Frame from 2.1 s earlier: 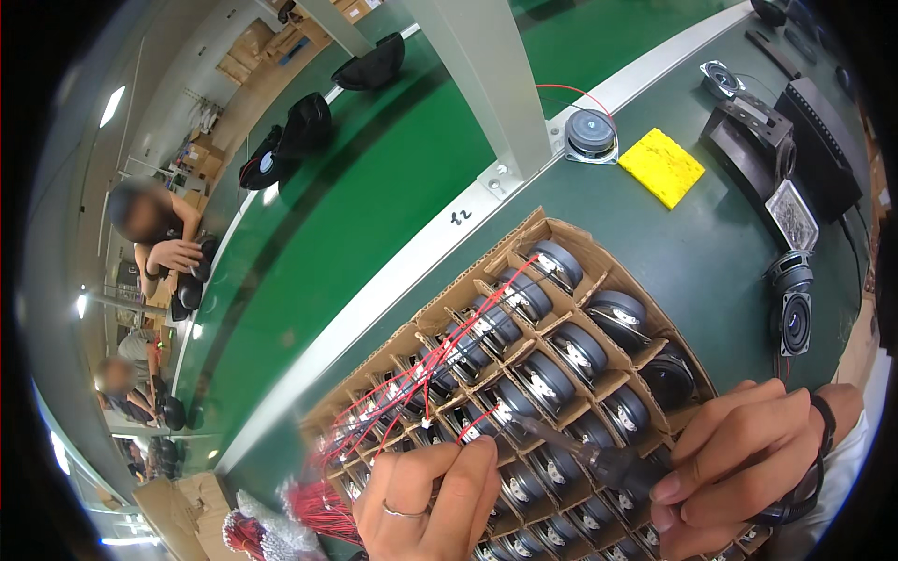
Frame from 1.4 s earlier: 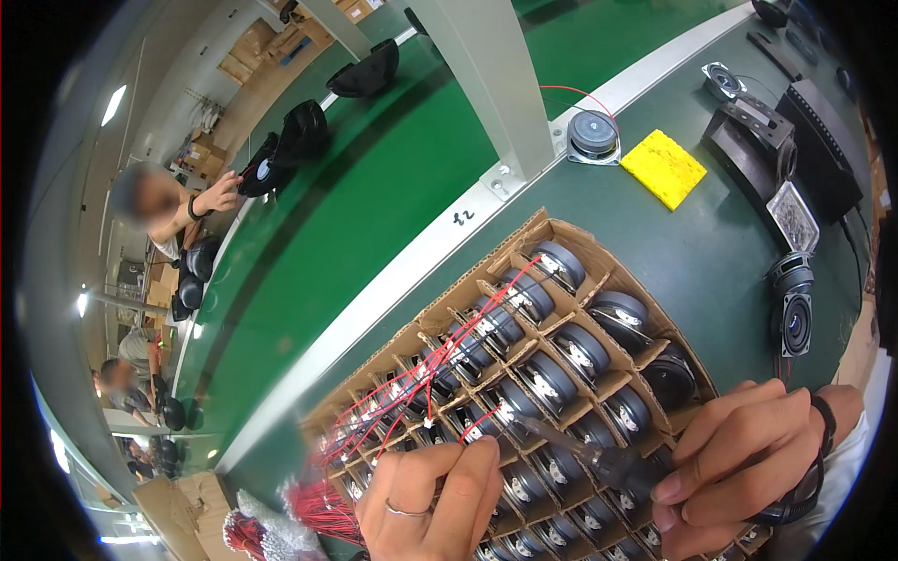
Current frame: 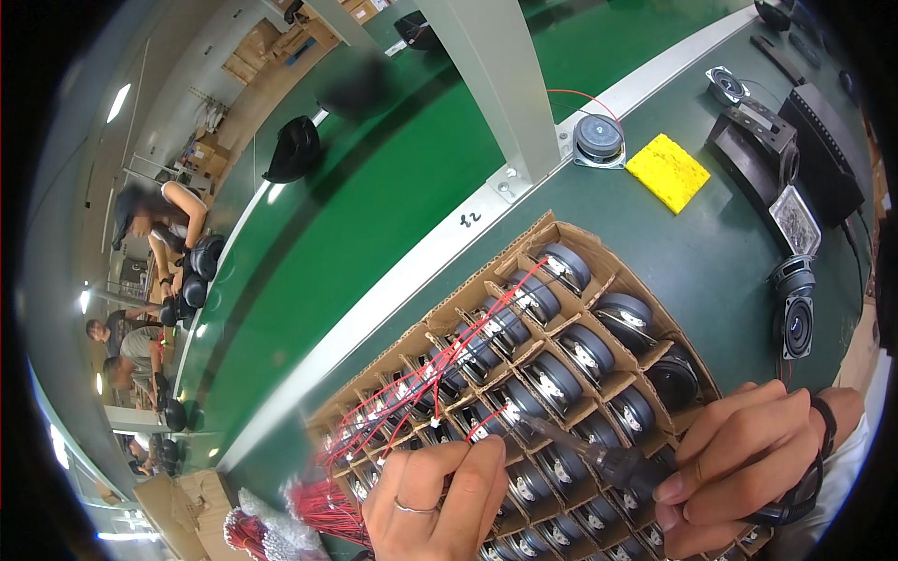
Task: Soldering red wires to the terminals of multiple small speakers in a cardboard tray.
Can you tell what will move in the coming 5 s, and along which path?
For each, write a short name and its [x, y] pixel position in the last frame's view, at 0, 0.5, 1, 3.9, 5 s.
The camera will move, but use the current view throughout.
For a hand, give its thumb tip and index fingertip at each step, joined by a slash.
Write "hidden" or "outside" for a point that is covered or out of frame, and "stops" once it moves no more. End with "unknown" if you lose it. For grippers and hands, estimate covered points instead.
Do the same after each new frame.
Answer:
right hand: [640, 529]/[668, 520] [653, 534]/[687, 514] [657, 532]/[687, 515] [658, 519]/[688, 513] [649, 523]/[679, 519]

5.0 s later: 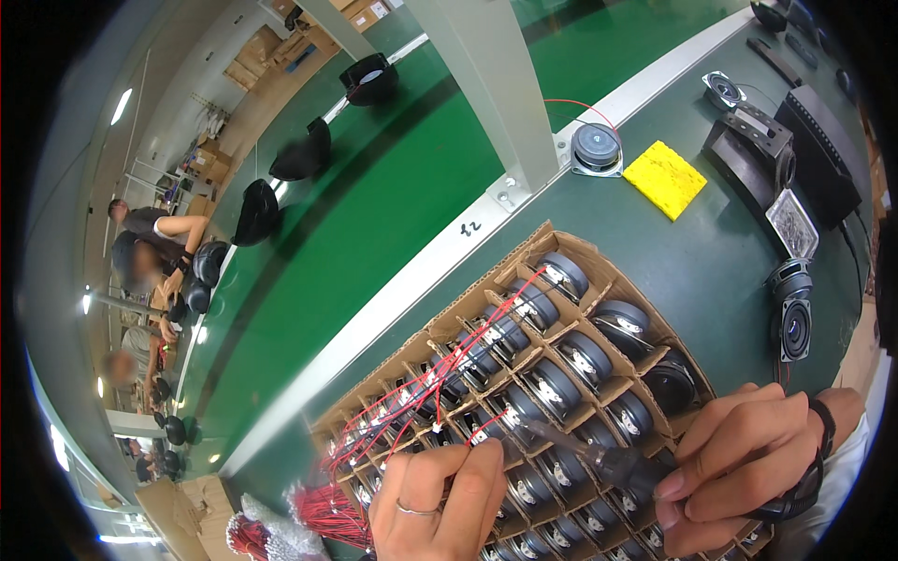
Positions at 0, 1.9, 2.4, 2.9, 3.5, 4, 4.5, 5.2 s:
right hand: [646, 524]/[676, 520] [650, 520]/[685, 509] [652, 518]/[684, 508] [651, 517]/[683, 507] [649, 514]/[683, 507] [653, 510]/[685, 508] [648, 520]/[678, 519] [662, 510]/[694, 506]

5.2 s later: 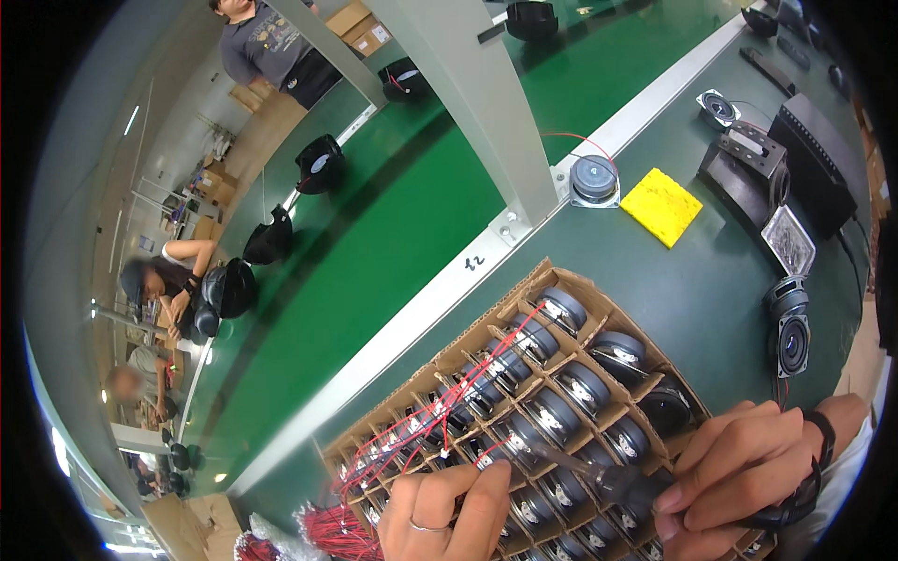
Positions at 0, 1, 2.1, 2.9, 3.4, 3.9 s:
black soldering iron: [636, 491] [636, 487] [645, 464] [644, 451] [644, 449] [655, 448]
right hand: [656, 526]/[686, 521] [654, 522]/[684, 514] [658, 516]/[709, 510] [653, 513]/[703, 506] [657, 507]/[705, 503] [665, 494]/[704, 505]

